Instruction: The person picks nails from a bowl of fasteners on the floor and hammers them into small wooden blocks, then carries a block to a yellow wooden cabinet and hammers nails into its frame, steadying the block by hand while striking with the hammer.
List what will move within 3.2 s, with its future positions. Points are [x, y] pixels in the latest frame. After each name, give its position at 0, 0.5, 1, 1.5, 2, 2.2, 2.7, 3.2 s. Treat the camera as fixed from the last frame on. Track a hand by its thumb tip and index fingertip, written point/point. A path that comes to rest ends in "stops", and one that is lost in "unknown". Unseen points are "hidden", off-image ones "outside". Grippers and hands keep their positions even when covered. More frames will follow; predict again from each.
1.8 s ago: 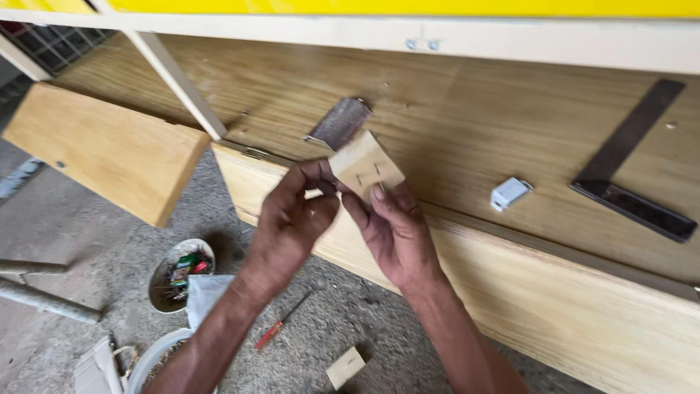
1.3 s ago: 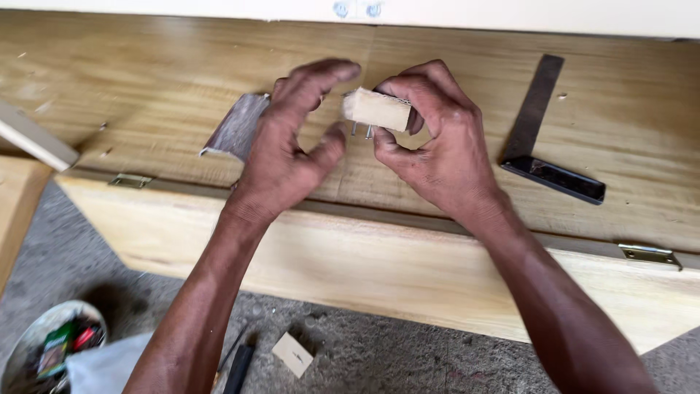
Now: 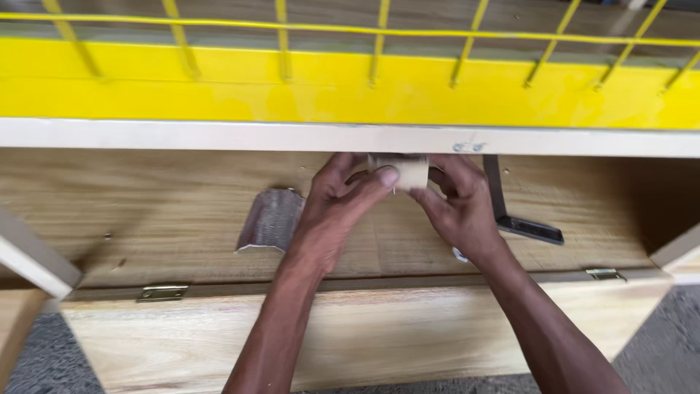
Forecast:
small wooden block with nails: [401, 172] [438, 82] [482, 85] hidden hidden hidden hidden hidden
left hand: [392, 172]/[382, 142] [406, 100]/[407, 68] [451, 94]/[452, 61] [440, 102]/[439, 66] [443, 118]/[430, 67] [452, 119]/[443, 78] [477, 157]/[481, 124] [430, 115]/[428, 101]
right hand: [408, 183]/[411, 151] [454, 103]/[466, 73] [495, 96]/[510, 74] [489, 97]/[514, 71] [488, 99]/[511, 78] [490, 101]/[521, 81] [502, 75]/[507, 65] [496, 99]/[505, 89]

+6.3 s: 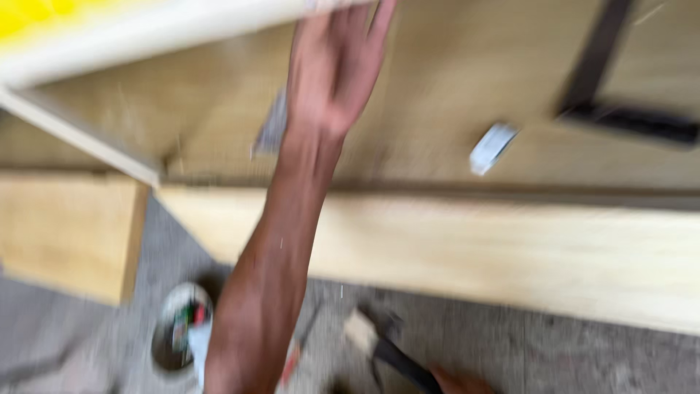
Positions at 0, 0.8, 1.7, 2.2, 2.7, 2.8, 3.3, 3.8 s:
black-handled claw hammer: [407, 368] [577, 93] [566, 48] [560, 104] [543, 58] [561, 99] [567, 49] [568, 77]
left hand: outside outside outside outside outside outside outside [355, 1]/outside
right hand: [423, 393]/[422, 364] [586, 143]/[634, 96] [532, 109]/[583, 51] [514, 113]/[554, 71] [505, 95]/[537, 28] [519, 110]/[546, 63] [533, 90]/[574, 21] [514, 94]/[540, 39]

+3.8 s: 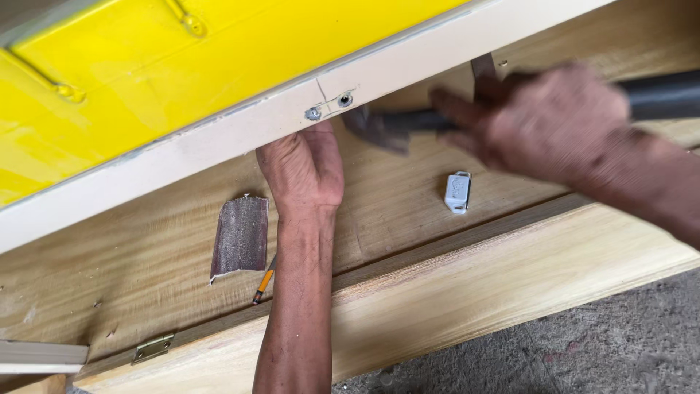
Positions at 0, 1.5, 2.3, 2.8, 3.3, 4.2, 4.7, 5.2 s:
black-handled claw hammer: [487, 115] [479, 110] [484, 124] [480, 114] [488, 90] [472, 128] [465, 114] [454, 116]
left hand: [284, 99]/[278, 80] [288, 100]/[280, 83] [287, 105]/[280, 87] [288, 100]/[281, 84] [287, 99]/[280, 81] [266, 110]/[259, 94] [228, 120]/[187, 109] [243, 108]/[224, 97]
right hand: [452, 139]/[450, 93] [444, 139]/[434, 93] [463, 147]/[451, 87] [447, 137]/[449, 79] [475, 144]/[457, 85] [477, 164]/[475, 108] [455, 146]/[451, 89] [448, 151]/[436, 86]

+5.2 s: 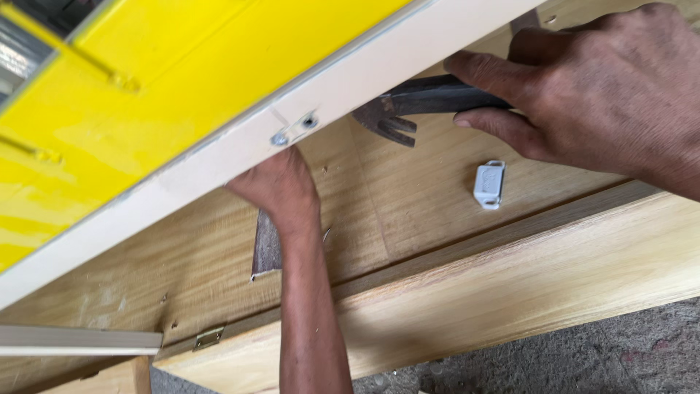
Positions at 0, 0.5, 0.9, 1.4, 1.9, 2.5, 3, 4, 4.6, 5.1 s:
black-handled claw hammer: [487, 94] [473, 117] [475, 105] [476, 79] [495, 120] [480, 103] [478, 119] [461, 78] [493, 84] [500, 66]
left hand: [264, 114]/[248, 104] [241, 112]/[218, 101] [245, 127]/[220, 101] [216, 115]/[216, 80] [212, 117]/[213, 85] [207, 116]/[203, 79] [215, 113]/[214, 81] [230, 119]/[234, 89] [236, 113]/[235, 84] [236, 113]/[240, 87]
right hand: [481, 135]/[464, 62] [478, 151]/[465, 95] [474, 146]/[448, 81] [465, 122]/[443, 59] [477, 154]/[467, 101] [456, 141]/[441, 72] [488, 140]/[440, 99] [496, 105]/[481, 42] [510, 96]/[464, 59] [515, 102]/[497, 28]

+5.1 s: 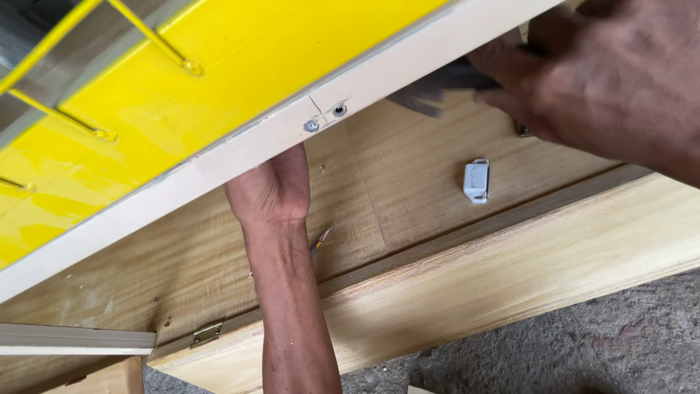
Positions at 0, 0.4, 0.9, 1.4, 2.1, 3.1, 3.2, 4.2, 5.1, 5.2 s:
black-handled claw hammer: [487, 72] [492, 141] [483, 104] [490, 102] [482, 99] [512, 128] [508, 95] [490, 82] [489, 112] [484, 99]
left hand: [240, 109]/[242, 85] [251, 106]/[245, 78] [247, 108]/[247, 82] [244, 108]/[246, 79] [243, 108]/[243, 82] [259, 103]/[250, 82] [257, 105]/[251, 80] [260, 108]/[257, 87] stops
right hand: [500, 105]/[484, 38] [493, 166]/[469, 110] [507, 131]/[479, 74] [505, 127]/[468, 90] [480, 136]/[457, 67] [504, 144]/[478, 91] [492, 143]/[471, 90] [499, 130]/[487, 65] [512, 142]/[480, 92] [469, 139]/[452, 66]

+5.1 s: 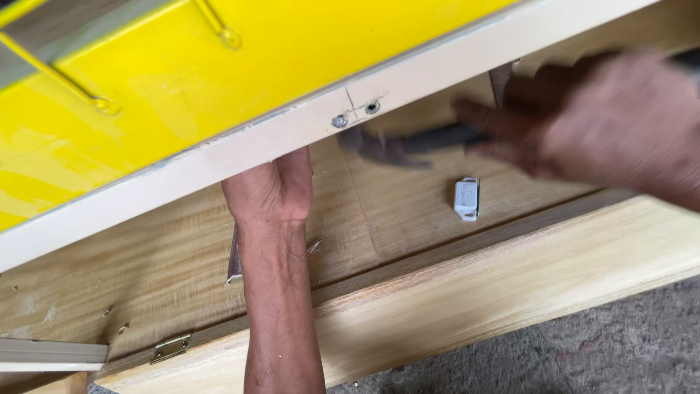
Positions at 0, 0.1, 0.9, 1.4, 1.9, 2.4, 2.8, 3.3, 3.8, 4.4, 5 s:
black-handled claw hammer: [481, 130] [484, 117] [610, 95] [694, 92] [655, 67] [627, 94] [596, 88] [571, 72] [592, 35] [611, 29] [579, 122]
left hand: [252, 106]/[248, 83] [250, 107]/[247, 86] outside [535, 64]/outside [459, 39]/outside outside outside outside outside outside outside
right hand: [502, 161]/[473, 111] [467, 154]/[455, 82] [621, 130]/[636, 112] outside outside [612, 117]/[627, 83] [588, 124]/[628, 68] [547, 103]/[596, 45] [556, 100]/[599, 60] [571, 115]/[601, 68] [553, 136]/[581, 80]

